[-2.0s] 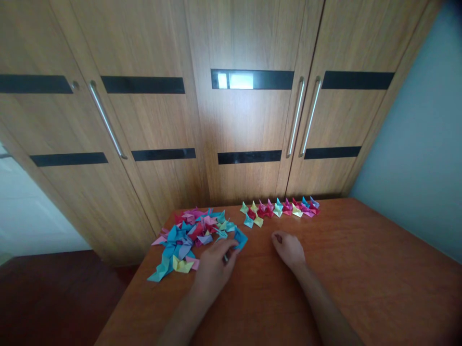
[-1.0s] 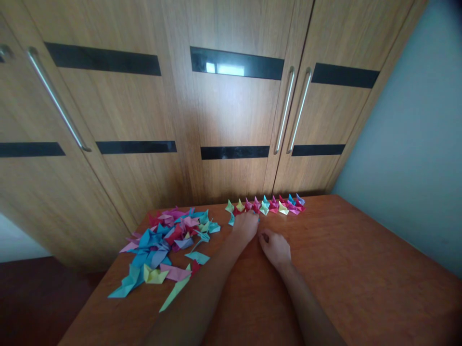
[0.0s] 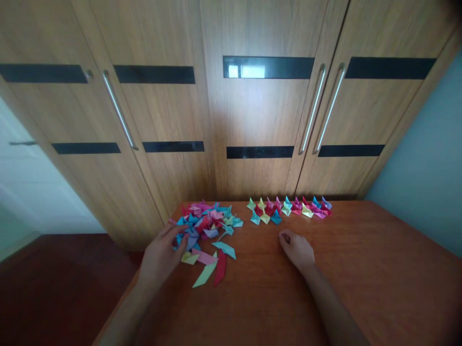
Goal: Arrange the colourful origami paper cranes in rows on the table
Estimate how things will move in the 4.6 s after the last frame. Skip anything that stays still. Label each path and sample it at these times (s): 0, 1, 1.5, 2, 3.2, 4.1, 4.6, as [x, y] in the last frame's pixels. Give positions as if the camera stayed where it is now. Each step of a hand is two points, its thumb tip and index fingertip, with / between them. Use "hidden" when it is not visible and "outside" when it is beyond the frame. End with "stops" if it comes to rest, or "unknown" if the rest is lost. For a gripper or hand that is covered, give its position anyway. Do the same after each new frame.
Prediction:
light turquoise origami crane: hidden [169, 258] [235, 236] [292, 222] hidden [284, 217] [284, 217]
left hand: [187, 235]/[188, 229] [161, 272]/[162, 267] [229, 244]/[230, 241] [290, 227]/[292, 230] [292, 218]/[290, 218] [195, 274]/[200, 270] [172, 293]/[177, 291]
right hand: [282, 236]/[280, 238] [282, 238]/[280, 239] [282, 238]/[279, 239] [300, 228]/[293, 224] [297, 229]/[294, 224] [289, 227]/[289, 229] [288, 224]/[291, 227]

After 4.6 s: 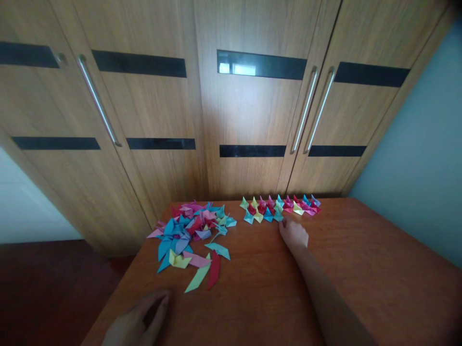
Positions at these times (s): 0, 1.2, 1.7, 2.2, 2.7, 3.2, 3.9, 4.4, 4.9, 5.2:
yellow origami crane: [179, 260] [186, 259] [243, 234] [263, 232] [293, 219] [286, 215] stops
left hand: [162, 301]/[168, 298] [173, 262]/[175, 262] [229, 235]/[234, 236] [247, 243]/[250, 235] [252, 257]/[260, 257] [253, 258]/[260, 257] [252, 259]/[261, 258] [245, 246]/[252, 245] [197, 241]/[200, 231] [202, 242]/[203, 231]
right hand: [281, 223]/[284, 225] [280, 231]/[282, 237] [264, 238]/[260, 234] [271, 232]/[271, 235] [299, 224]/[300, 225] [291, 220]/[292, 217] [291, 225]/[292, 227] [279, 229]/[277, 232] [273, 232]/[271, 236] [272, 233]/[271, 236]

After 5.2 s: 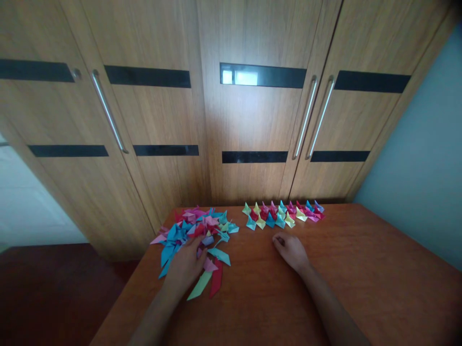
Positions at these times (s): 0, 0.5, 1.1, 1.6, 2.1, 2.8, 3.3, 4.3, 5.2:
lavender origami crane: [207, 240] [216, 236] [252, 246] [277, 222] [304, 221] [299, 221] stops
left hand: [205, 248]/[206, 236] [208, 237]/[212, 233] [247, 245]/[247, 241] [250, 258]/[252, 243] [251, 260]/[257, 251] [250, 261]/[257, 252] [249, 262]/[258, 253] [216, 219]/[213, 214] [216, 217]/[218, 213]
right hand: [275, 239]/[274, 243] [274, 238]/[273, 242] [260, 248]/[258, 243] [285, 227]/[285, 232] [309, 227]/[310, 229] [304, 227]/[306, 225] [304, 232]/[306, 236] [266, 243]/[268, 248] [265, 244]/[267, 249]

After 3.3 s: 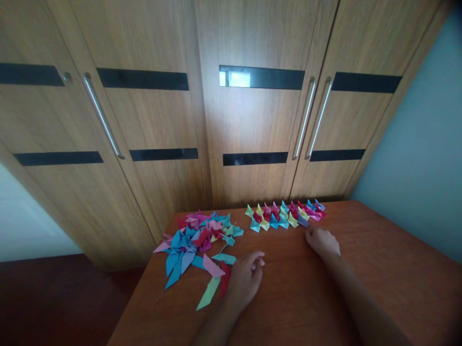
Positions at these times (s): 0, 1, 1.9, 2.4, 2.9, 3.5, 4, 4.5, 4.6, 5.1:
light pink origami crane: [214, 226] hidden [218, 221] [260, 254] [261, 258] [321, 222] [314, 221] stops
left hand: [258, 266]/[265, 256] [220, 223]/[217, 218] [222, 222]/[224, 218] [257, 253]/[257, 250] [261, 260]/[258, 251] [270, 279]/[274, 275] [266, 280]/[273, 272] stops
right hand: [308, 231]/[310, 235] [272, 244]/[273, 249] [271, 246]/[273, 251] [266, 255]/[261, 247] [269, 254]/[268, 255] [327, 226]/[329, 227] [318, 225]/[321, 226] [316, 224]/[319, 224] [315, 224]/[319, 224] [313, 227]/[309, 232]

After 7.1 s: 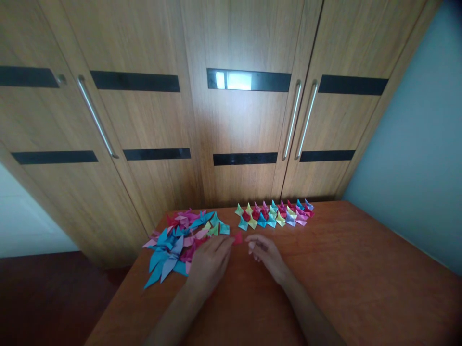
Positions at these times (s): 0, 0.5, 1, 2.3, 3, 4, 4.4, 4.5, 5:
red origami crane: [239, 238] [246, 249] [246, 249] [313, 220] stops
magenta origami crane: [188, 253] [188, 253] [188, 253] [188, 253] [188, 253] [185, 243] [270, 252] [273, 251] [271, 245]
left hand: [228, 248]/[235, 240] [238, 252]/[240, 239] [241, 251]/[241, 250] [253, 267]/[256, 263] [229, 249]/[235, 245] [180, 244]/[180, 244] [261, 249]/[263, 251] [264, 247]/[265, 249] [263, 243]/[265, 244]
right hand: [251, 244]/[246, 243] [252, 245]/[252, 249] [254, 249]/[253, 249] [314, 224]/[318, 225] [302, 237]/[302, 238] [299, 237]/[297, 239] [299, 237]/[298, 239] [299, 237]/[297, 239] [281, 243]/[278, 237]

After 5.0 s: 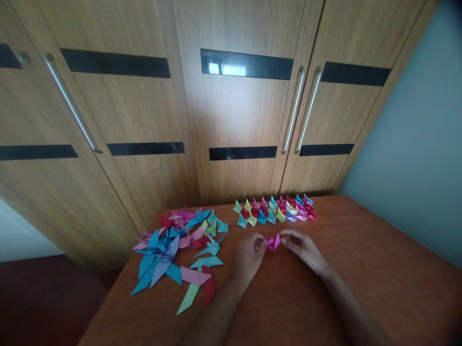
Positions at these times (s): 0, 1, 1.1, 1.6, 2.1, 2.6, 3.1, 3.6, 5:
magenta origami crane: [273, 243] [323, 216] [327, 214] [319, 215] stops
left hand: [265, 241]/[267, 243] [268, 242]/[270, 244] [268, 241]/[269, 245] [267, 240]/[266, 250] [268, 240]/[267, 250] [267, 240]/[266, 251] [265, 245]/[268, 248] [213, 235]/[217, 232] [190, 237]/[191, 236]

